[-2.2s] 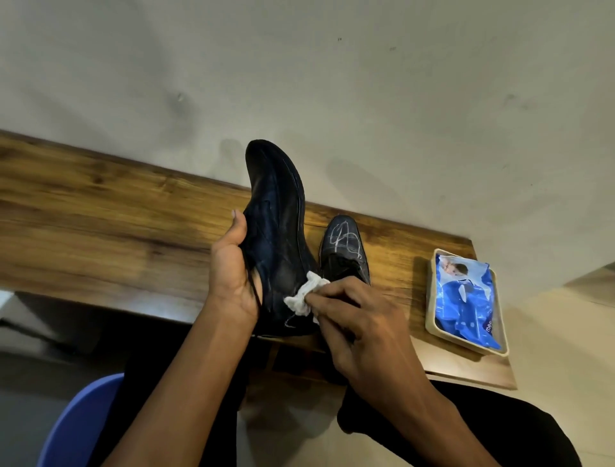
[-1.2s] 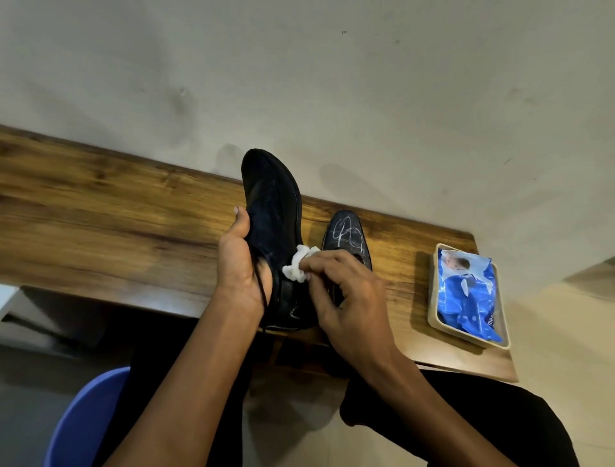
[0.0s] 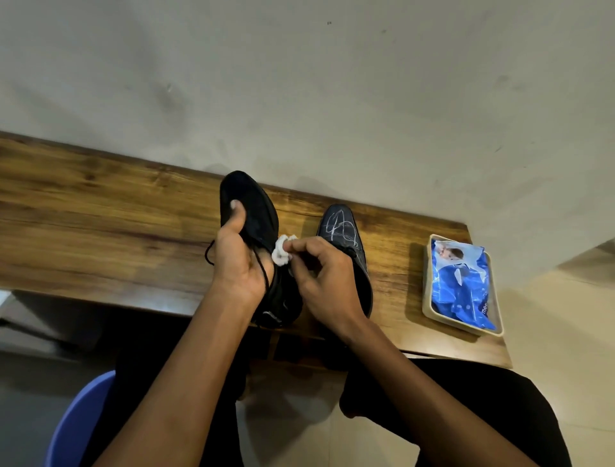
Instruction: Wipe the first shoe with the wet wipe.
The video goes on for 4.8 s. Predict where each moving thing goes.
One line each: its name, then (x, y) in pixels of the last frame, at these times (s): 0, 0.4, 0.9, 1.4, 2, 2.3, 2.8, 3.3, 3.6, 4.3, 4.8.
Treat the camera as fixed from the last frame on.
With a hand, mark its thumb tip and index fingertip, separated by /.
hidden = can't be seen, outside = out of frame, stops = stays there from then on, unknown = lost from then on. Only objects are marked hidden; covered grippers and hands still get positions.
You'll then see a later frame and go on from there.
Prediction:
plain black leather shoe: (259, 236) (260, 239) (268, 248) (264, 248) (272, 237) (269, 226) (273, 222) (283, 228) (263, 219) (276, 204) (276, 231)
crumpled white wet wipe: (283, 249) (284, 281) (282, 275) (279, 268) (293, 257) (292, 242) (284, 243) (319, 210) (291, 224) (266, 237) (293, 191)
left hand: (242, 203)/(267, 207) (271, 234)/(270, 229) (283, 269)/(275, 289) (268, 295)/(268, 292) (273, 248)/(275, 225) (286, 245)/(289, 225) (273, 231)/(280, 217) (273, 220)/(286, 211) (275, 217)/(281, 212) (253, 201)/(291, 203) (231, 194)/(281, 192)
right hand: (293, 255)/(286, 246) (290, 292)/(284, 283) (283, 292)/(281, 282) (285, 272)/(283, 261) (306, 267)/(297, 252) (307, 257)/(299, 239) (296, 263)/(288, 241) (335, 227)/(329, 208) (301, 244)/(294, 225) (290, 247)/(281, 232) (316, 208)/(308, 190)

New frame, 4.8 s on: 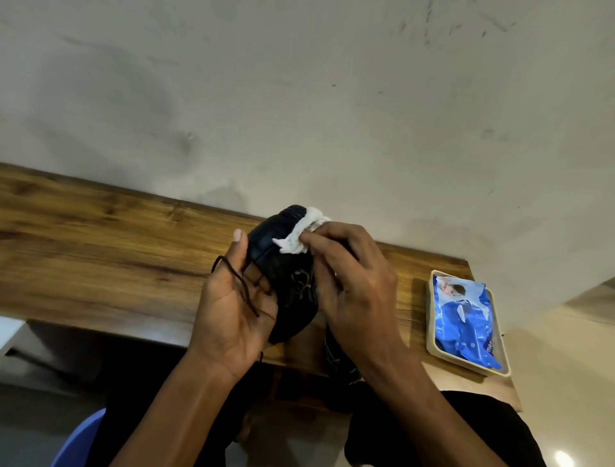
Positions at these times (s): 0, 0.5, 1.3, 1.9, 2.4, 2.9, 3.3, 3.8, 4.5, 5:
plain black leather shoe: (285, 268) (277, 267) (263, 263) (260, 250) (255, 226) (252, 276) (248, 278) (249, 276) (254, 275) (255, 273)
crumpled white wet wipe: (301, 231) (299, 233) (274, 234) (262, 270) (247, 245) (260, 243) (279, 269) (274, 271) (282, 281) (270, 235)
left hand: (246, 234)/(291, 232) (246, 231)/(273, 226) (219, 225)/(252, 224) (219, 236)/(257, 236) (220, 233)/(265, 235) (205, 235)/(236, 235) (197, 236)/(224, 236) (198, 237)/(226, 236) (230, 237)/(236, 235) (228, 239)/(240, 235)
right hand: (322, 246)/(314, 230) (317, 251)/(313, 233) (288, 254)/(283, 239) (276, 285)/(269, 273) (262, 265)/(254, 248) (274, 252)/(267, 244) (286, 283)/(282, 270) (282, 284)/(278, 273) (291, 293)/(286, 286) (280, 248)/(276, 242)

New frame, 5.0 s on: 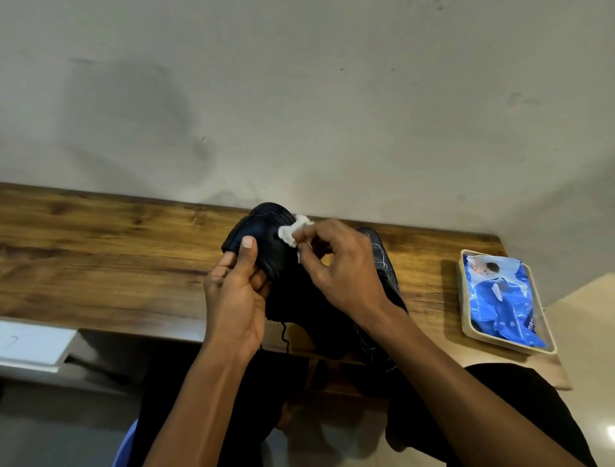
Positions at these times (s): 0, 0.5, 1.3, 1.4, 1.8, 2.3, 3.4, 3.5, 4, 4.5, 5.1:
plain black leather shoe: (283, 270) (277, 280) (279, 278) (277, 278) (279, 285) (278, 288) (277, 299) (277, 301) (271, 295) (252, 257) (253, 250)
crumpled white wet wipe: (293, 230) (312, 284) (300, 265) (297, 259) (315, 282) (316, 295) (328, 296) (328, 295) (292, 277) (319, 228) (314, 224)
left hand: (253, 239)/(263, 233) (235, 240)/(243, 234) (240, 237)/(247, 232) (241, 236)/(248, 231) (244, 237)/(243, 235) (234, 243)/(232, 243) (260, 252)/(248, 275) (273, 261)/(257, 280) (254, 251)/(266, 278) (284, 262)/(260, 287) (292, 273)/(276, 307)
right hand: (304, 243)/(299, 237) (323, 289)/(316, 286) (309, 259)/(301, 256) (305, 256)/(297, 252) (323, 283)/(316, 277) (324, 299)/(316, 297) (340, 296)/(330, 290) (341, 297)/(330, 291) (294, 282)/(289, 268) (328, 237)/(319, 226) (333, 233)/(320, 222)

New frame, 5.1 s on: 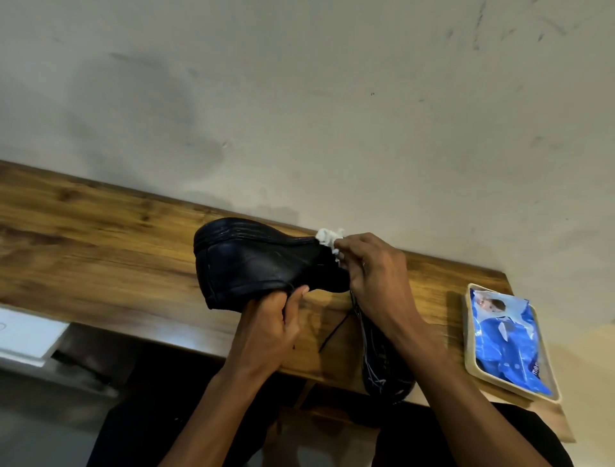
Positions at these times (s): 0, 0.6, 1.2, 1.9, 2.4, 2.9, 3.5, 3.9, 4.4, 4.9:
plain black leather shoe: (268, 264) (260, 264) (258, 266) (261, 265) (270, 266) (267, 260) (268, 259) (270, 257) (284, 260) (308, 248)
crumpled white wet wipe: (330, 243) (347, 249) (298, 237) (326, 240) (310, 233) (358, 246) (350, 235) (368, 236) (382, 228) (379, 230)
left hand: (303, 292)/(287, 326) (296, 284)/(290, 314) (302, 294)/(299, 309) (306, 282)/(300, 307) (312, 296)/(307, 309) (293, 278)/(284, 312) (287, 269)/(275, 305) (271, 257)/(270, 287) (269, 255)/(270, 246) (275, 254)/(283, 241)
right hand: (348, 255)/(336, 242) (357, 258)/(348, 241) (316, 253)/(301, 233) (342, 261)/(333, 240) (330, 248)/(311, 233) (367, 250)/(356, 238) (360, 245)/(349, 231) (371, 247)/(368, 230) (382, 231)/(389, 213) (380, 233)/(390, 213)

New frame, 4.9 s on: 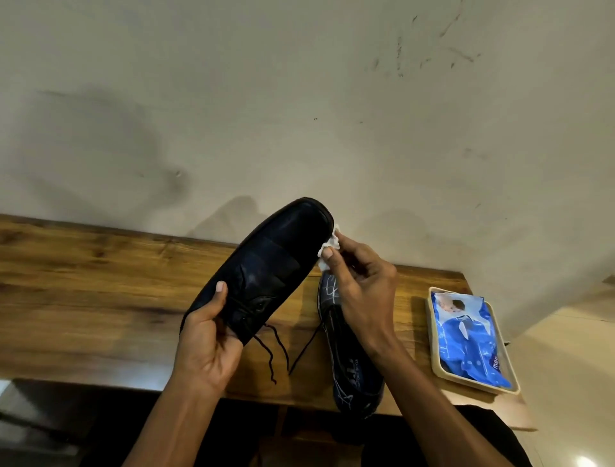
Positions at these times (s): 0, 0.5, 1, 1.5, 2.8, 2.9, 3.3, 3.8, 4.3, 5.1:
plain black leather shoe: (263, 272) (261, 274) (281, 276) (271, 291) (248, 292) (241, 292) (230, 291) (237, 307) (235, 312) (261, 319)
crumpled white wet wipe: (329, 247) (333, 223) (330, 238) (302, 255) (277, 278) (270, 302) (268, 313) hidden hidden (286, 335)
left hand: (228, 281)/(238, 267) (229, 284)/(241, 271) (250, 293)/(263, 283) (247, 299)/(274, 303) (233, 300)/(253, 298) (232, 301)/(253, 298) (198, 301)/(233, 294) (250, 303)/(253, 304) (259, 336)/(252, 347) (254, 287)/(248, 318)
right hand: (330, 251)/(338, 230) (335, 226)/(334, 203) (329, 244)/(335, 226) (303, 255)/(308, 243) (276, 285)/(277, 281) (271, 306)/(271, 302) (269, 319)/(267, 314) (275, 351)/(261, 342) (265, 335)/(259, 331) (284, 332)/(281, 330)

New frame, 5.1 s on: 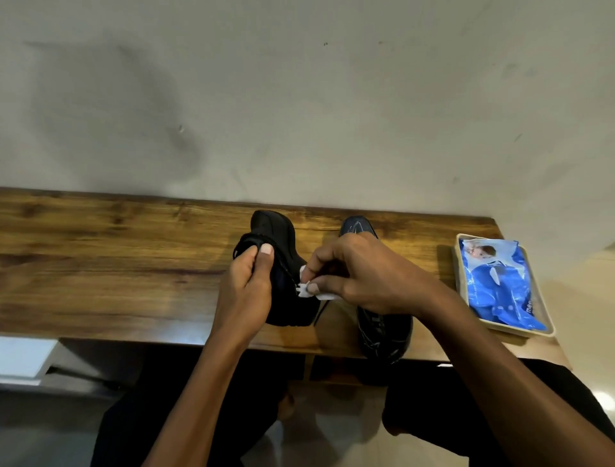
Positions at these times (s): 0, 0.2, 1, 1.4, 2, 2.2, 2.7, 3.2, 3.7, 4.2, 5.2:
plain black leather shoe: (283, 272) (289, 264) (296, 263) (313, 265) (296, 242) (293, 242) (287, 225) (289, 228) (275, 225) (284, 231) (276, 224)
crumpled white wet wipe: (309, 286) (313, 256) (326, 264) (331, 233) (340, 237) (332, 252) (290, 241) (309, 226) (300, 257) (301, 257) (305, 257)
left hand: (272, 239)/(269, 272) (278, 232)/(285, 254) (266, 223)/(282, 226) (283, 228)/(301, 228) (280, 237)/(294, 216) (271, 234)/(284, 219) (253, 227)/(292, 220) (247, 224)/(282, 217) (240, 228)/(262, 213) (247, 227)/(269, 213) (250, 215)/(282, 215)
right hand: (308, 284)/(304, 282) (311, 255)/(308, 254) (337, 271)/(329, 263) (341, 231)/(336, 221) (347, 242)/(344, 231) (336, 248)/(335, 241) (298, 252)/(289, 234) (318, 234)/(314, 219) (305, 254)/(304, 244) (287, 286)/(293, 285) (309, 251)/(310, 239)

